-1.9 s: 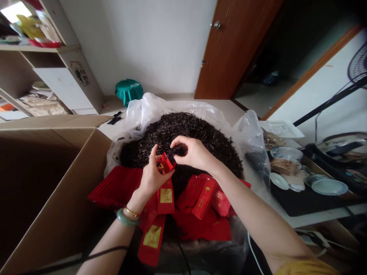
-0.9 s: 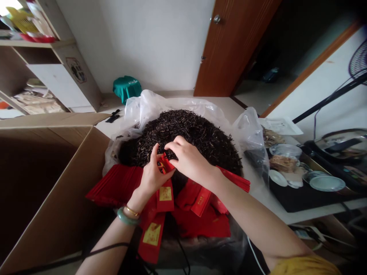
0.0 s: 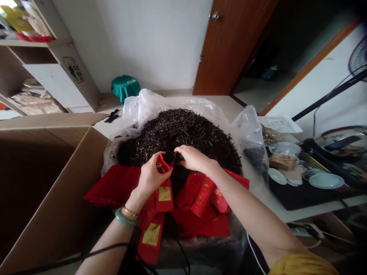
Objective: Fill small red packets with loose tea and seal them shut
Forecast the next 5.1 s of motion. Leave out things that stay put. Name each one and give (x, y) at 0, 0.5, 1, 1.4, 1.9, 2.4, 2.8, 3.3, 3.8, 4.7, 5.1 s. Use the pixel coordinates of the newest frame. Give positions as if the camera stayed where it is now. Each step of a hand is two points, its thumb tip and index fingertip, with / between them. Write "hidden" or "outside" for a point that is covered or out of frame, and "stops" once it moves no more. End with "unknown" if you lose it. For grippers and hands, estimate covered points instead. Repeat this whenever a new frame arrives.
red tea packet with gold label: (164, 164) (164, 163) (164, 163) (164, 164) (163, 163) (165, 164) (165, 165) (165, 164) (165, 165) (165, 164) (178, 163)
left hand: (171, 167)/(165, 154) (170, 167)/(165, 154) (170, 167)/(165, 153) (170, 167)/(165, 154) (169, 169)/(163, 154) (171, 168)/(165, 154) (171, 168)/(164, 154) (171, 168)/(164, 154) (172, 168)/(165, 154) (168, 170)/(163, 153) (172, 171)/(174, 165)
right hand: (181, 161)/(173, 154) (172, 162)/(169, 160) (183, 148)/(180, 144) (172, 157)/(165, 158) (168, 166)/(159, 153) (173, 158)/(165, 155) (172, 159)/(161, 156) (170, 156)/(164, 143) (176, 157)/(165, 148) (161, 166)/(167, 165) (184, 158)/(184, 164)

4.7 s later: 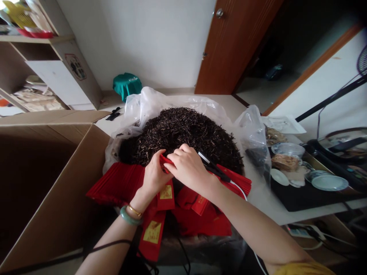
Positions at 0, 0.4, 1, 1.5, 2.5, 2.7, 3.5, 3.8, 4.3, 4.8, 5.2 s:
red tea packet with gold label: (166, 163) (180, 162) (188, 165) (184, 167) (180, 170) (182, 170) (184, 174) (187, 175) (182, 174) (179, 180) (181, 180)
left hand: (169, 169)/(164, 151) (173, 169)/(175, 163) (182, 176)/(183, 171) (183, 174)/(185, 169) (182, 174)/(183, 169) (183, 174)/(182, 169) (185, 173)/(181, 167) (185, 173)/(182, 170) (184, 175)/(180, 167) (178, 169)/(174, 169) (178, 170)/(174, 172)
right hand: (163, 164)/(168, 164) (185, 157)/(186, 162) (195, 155)/(194, 167) (194, 168)/(192, 166) (203, 169)/(199, 172) (201, 169)/(201, 176) (191, 172)/(192, 175) (189, 174)/(193, 178) (190, 170)/(189, 173) (189, 169)/(186, 166) (187, 170)/(184, 164)

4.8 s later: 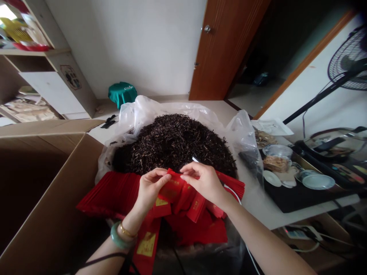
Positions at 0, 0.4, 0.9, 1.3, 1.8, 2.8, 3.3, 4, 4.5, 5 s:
red tea packet with gold label: (172, 187) (174, 186) (179, 192) (180, 193) (181, 194) (177, 191) (176, 190) (172, 185) (176, 191) (178, 195)
black handheld heat sealer: (199, 163) (199, 163) (199, 163) (199, 163) (199, 163) (199, 163) (199, 163) (203, 167) (194, 176) (189, 178)
left hand: (171, 175)/(167, 176) (171, 176)/(168, 179) (179, 186)/(177, 189) (180, 187)/(179, 190) (182, 185)/(179, 187) (180, 183)/(180, 178) (183, 183)/(180, 178) (179, 179)/(177, 176) (182, 185)/(182, 179) (186, 190)/(185, 185)
right hand: (182, 175)/(179, 172) (180, 176)/(177, 171) (188, 193)/(200, 200) (189, 188)/(190, 196) (189, 187)/(193, 199) (177, 178)/(177, 180) (183, 171)/(181, 169) (201, 170)/(202, 166) (195, 187)/(186, 168) (190, 185)/(182, 174)

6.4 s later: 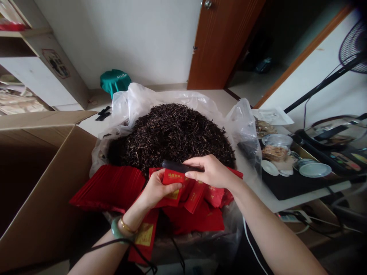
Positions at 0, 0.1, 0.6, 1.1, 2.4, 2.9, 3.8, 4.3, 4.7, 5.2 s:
red tea packet with gold label: (173, 187) (173, 187) (170, 185) (151, 184) (139, 188) stops
black handheld heat sealer: (185, 168) (185, 168) (187, 164) (205, 160) (208, 165) stops
red tea packet with gold label: hidden hidden hidden hidden (179, 191) (181, 185) (179, 179) stops
left hand: (184, 184)/(180, 175) (184, 183)/(179, 175) (181, 181)/(177, 174) (157, 170)/(152, 174) (171, 188)/(174, 181) (177, 184)/(182, 180) (174, 173)/(176, 171) (173, 172)/(173, 174) (171, 172)/(172, 172) (170, 172)/(172, 171)
right hand: (185, 175)/(178, 165) (185, 174)/(178, 164) (187, 172)/(181, 158) (203, 166)/(200, 157) (178, 196)/(180, 198) (184, 177)/(182, 175) (189, 165)/(181, 153) (186, 167)/(179, 158) (186, 165)/(183, 149) (186, 165)/(184, 158)

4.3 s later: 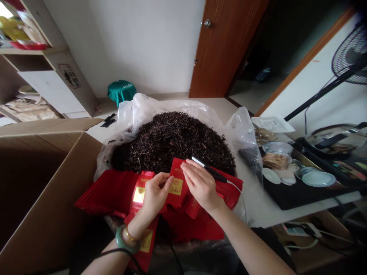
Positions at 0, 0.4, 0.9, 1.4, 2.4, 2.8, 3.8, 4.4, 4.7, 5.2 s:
red tea packet with gold label: (178, 183) (177, 183) (177, 185) (178, 186) (173, 179) (174, 174) (174, 181) (163, 170) (162, 168) (161, 166)
left hand: (173, 177)/(174, 180) (171, 177)/(173, 177) (171, 178)/(173, 177) (172, 179)/(175, 178) (157, 166)/(164, 173) (167, 177)/(163, 162) (173, 183)/(176, 170) (167, 176)/(161, 162) (165, 173)/(159, 161) (163, 172)/(157, 160)
right hand: (185, 173)/(178, 164) (186, 170)/(183, 155) (186, 171)/(183, 164) (181, 174)/(186, 182) (178, 182)/(171, 188) (182, 174)/(167, 177) (184, 177)/(173, 190) (170, 166)/(166, 159) (173, 168)/(167, 161) (174, 156)/(170, 154)

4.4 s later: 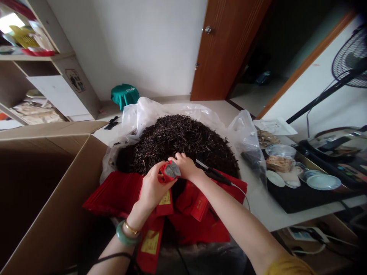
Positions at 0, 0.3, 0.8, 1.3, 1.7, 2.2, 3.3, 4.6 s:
right hand: (175, 169)/(170, 161) (178, 170)/(171, 163) (178, 159)/(175, 157) (168, 158)/(167, 154) (169, 159)/(160, 158) (179, 174)/(169, 165) (171, 162)/(165, 158) (179, 168)/(176, 160)

